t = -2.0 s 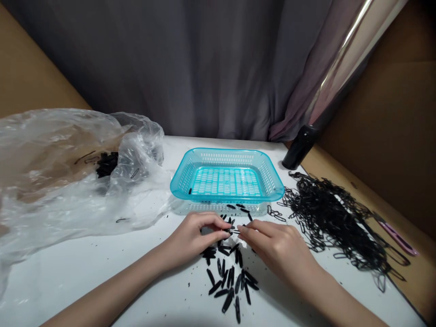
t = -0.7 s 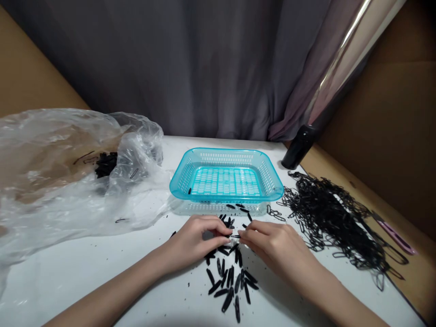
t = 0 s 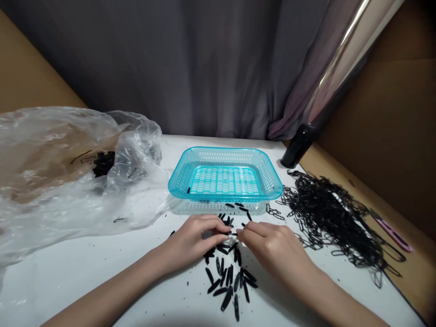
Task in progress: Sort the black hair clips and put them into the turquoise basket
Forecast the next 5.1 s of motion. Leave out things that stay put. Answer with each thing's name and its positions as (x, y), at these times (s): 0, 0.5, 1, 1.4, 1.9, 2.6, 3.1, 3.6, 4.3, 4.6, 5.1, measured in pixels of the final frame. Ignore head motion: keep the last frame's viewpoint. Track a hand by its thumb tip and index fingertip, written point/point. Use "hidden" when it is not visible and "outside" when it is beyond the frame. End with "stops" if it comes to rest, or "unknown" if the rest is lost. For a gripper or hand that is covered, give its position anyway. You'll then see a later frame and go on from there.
black craft knife: (234, 234) (256, 236) (257, 237) (257, 238) (257, 229) (247, 225) (251, 220) (248, 221) (254, 217) (252, 221) (258, 222)
black hair clip: (227, 234) (228, 234) (228, 233) (227, 232) (197, 186) (201, 190) stops
black hair clip: hidden hidden hidden hidden hidden hidden (198, 222) (219, 220) (224, 217) (227, 219) (227, 217)
left hand: (226, 236)/(230, 237) (227, 234)/(233, 233) (227, 236)/(233, 232) (226, 234)/(232, 232) (199, 192)/(199, 185) (203, 208)/(195, 218) (196, 229)/(198, 229) (220, 219)/(217, 218) (226, 217)/(220, 215) (228, 219)/(222, 218) (228, 217)/(230, 225)
right hand: (252, 234)/(244, 240) (244, 238)/(240, 243) (247, 235)/(239, 239) (247, 236)/(241, 239) (247, 228)/(242, 229) (234, 224)/(230, 221) (237, 219)/(233, 217) (235, 221)/(230, 216) (237, 217)/(233, 214) (235, 219)/(233, 221) (241, 218)/(235, 219)

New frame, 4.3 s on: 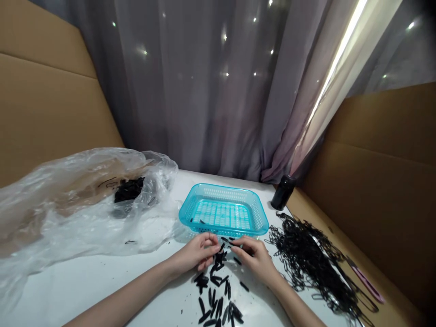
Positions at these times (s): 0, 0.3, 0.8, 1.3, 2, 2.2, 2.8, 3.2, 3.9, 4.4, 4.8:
black craft knife: (245, 250) (244, 255) (248, 254) (251, 256) (249, 256) (252, 254) (245, 257) (248, 255) (247, 257) (247, 260) (245, 256)
black hair clip: hidden hidden hidden hidden (188, 253) (188, 257) (218, 257) (219, 246) (216, 242) (201, 217) hidden
left hand: (223, 245)/(217, 246) (224, 248)/(218, 249) (225, 245)/(225, 256) (218, 241)/(216, 249) (199, 251)/(185, 255) (188, 259)/(186, 258) (220, 258)/(215, 263) (221, 244)/(226, 246) (219, 245)/(227, 233) (201, 221)/(201, 218) (155, 279)/(175, 268)
right hand: (232, 248)/(228, 247) (229, 250)/(227, 254) (235, 248)/(229, 250) (240, 253)/(234, 246) (241, 258)/(235, 248) (243, 256)/(238, 247) (235, 258)/(229, 252) (239, 257)/(234, 251) (238, 261)/(231, 253) (238, 262)/(230, 254) (235, 257)/(230, 251)

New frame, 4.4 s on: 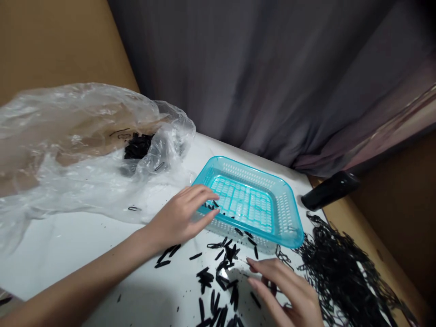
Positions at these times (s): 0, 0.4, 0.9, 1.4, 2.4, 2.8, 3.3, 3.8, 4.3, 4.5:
black craft knife: (270, 286) (271, 286) (276, 279) (279, 272) (282, 265) (285, 264) (287, 265) (287, 265) (266, 266) (256, 277)
black hair clip: (174, 250) (176, 250) (218, 246) (244, 258) (235, 208) hidden hidden hidden hidden hidden
black hair clip: hidden hidden hidden hidden hidden hidden hidden (232, 256) (240, 248) (240, 251)
left hand: (214, 211)/(214, 206) (153, 259)/(178, 251) (179, 256)/(197, 266) (241, 260)/(244, 260) (236, 219)/(237, 218) (239, 296)/(250, 263) (239, 281)/(254, 264) (235, 254)/(245, 257) (233, 249)/(234, 261) (234, 251)/(233, 263)
right hand: (255, 281)/(247, 268) (256, 280)/(249, 267) (261, 273)/(254, 264) (264, 263)/(257, 252) (267, 261)/(263, 251) (271, 259)/(268, 251) (269, 258)/(267, 248) (271, 258)/(268, 249) (256, 263)/(249, 258) (249, 266)/(242, 262)

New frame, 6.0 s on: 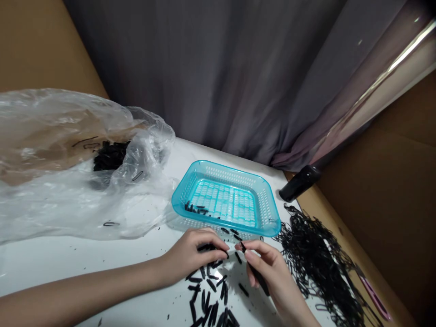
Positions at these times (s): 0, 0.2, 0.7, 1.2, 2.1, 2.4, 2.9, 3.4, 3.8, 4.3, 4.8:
black hair clip: (223, 254) (226, 256) (225, 252) (213, 205) hidden hidden hidden hidden hidden hidden hidden
black hair clip: hidden hidden hidden hidden hidden hidden (221, 262) (233, 266) (235, 268) (217, 213) (228, 214)
left hand: (227, 255)/(228, 253) (227, 263)/(223, 259) (225, 256)/(219, 253) (213, 207)/(213, 207) (224, 234)/(231, 239) (214, 261)/(223, 257) (223, 259)/(227, 261) (233, 271)/(223, 264) (234, 270)/(224, 266) (218, 221)/(218, 221) (215, 269)/(224, 257)
right hand: (243, 251)/(237, 251) (243, 252)/(236, 252) (241, 254)/(235, 254) (242, 254)/(235, 254) (245, 252)/(237, 252) (247, 252)/(239, 252) (248, 253)/(240, 253) (245, 262)/(238, 258) (240, 265)/(235, 259) (246, 252)/(241, 249) (249, 251)/(245, 248)

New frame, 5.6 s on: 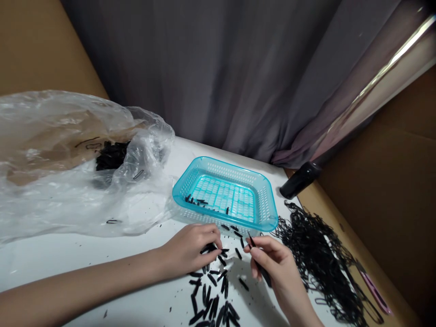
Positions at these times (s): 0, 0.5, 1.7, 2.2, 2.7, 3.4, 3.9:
black craft knife: (262, 268) (264, 268) (264, 267) (259, 248) (254, 245) (259, 234) (256, 238)
black hair clip: (224, 250) (230, 249) (226, 210) stops
left hand: (219, 249)/(221, 250) (222, 248)/(224, 249) (220, 256)/(229, 235) (226, 253)/(234, 244) (230, 249)/(240, 249) (222, 304)/(241, 265) (226, 308)/(239, 274)
right hand: (248, 247)/(244, 243) (249, 249)/(245, 245) (251, 245)/(246, 245) (251, 239)/(247, 234) (245, 240)/(243, 236) (251, 232)/(249, 228) (246, 236)/(244, 229)

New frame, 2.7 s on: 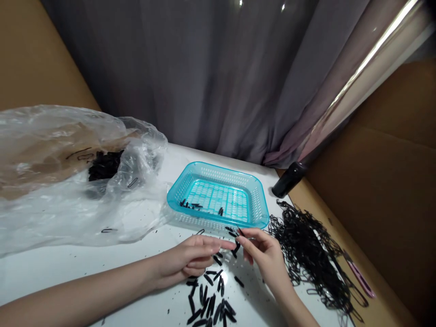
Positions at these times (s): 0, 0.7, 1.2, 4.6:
black craft knife: (247, 243) (252, 232) (249, 236) (237, 237)
left hand: (223, 247)/(234, 247) (219, 301)/(236, 263) (222, 305)/(234, 271) (210, 256)/(221, 243)
right hand: (237, 237)/(237, 236) (243, 230)/(243, 227) (239, 234)/(238, 229) (229, 237)/(225, 233)

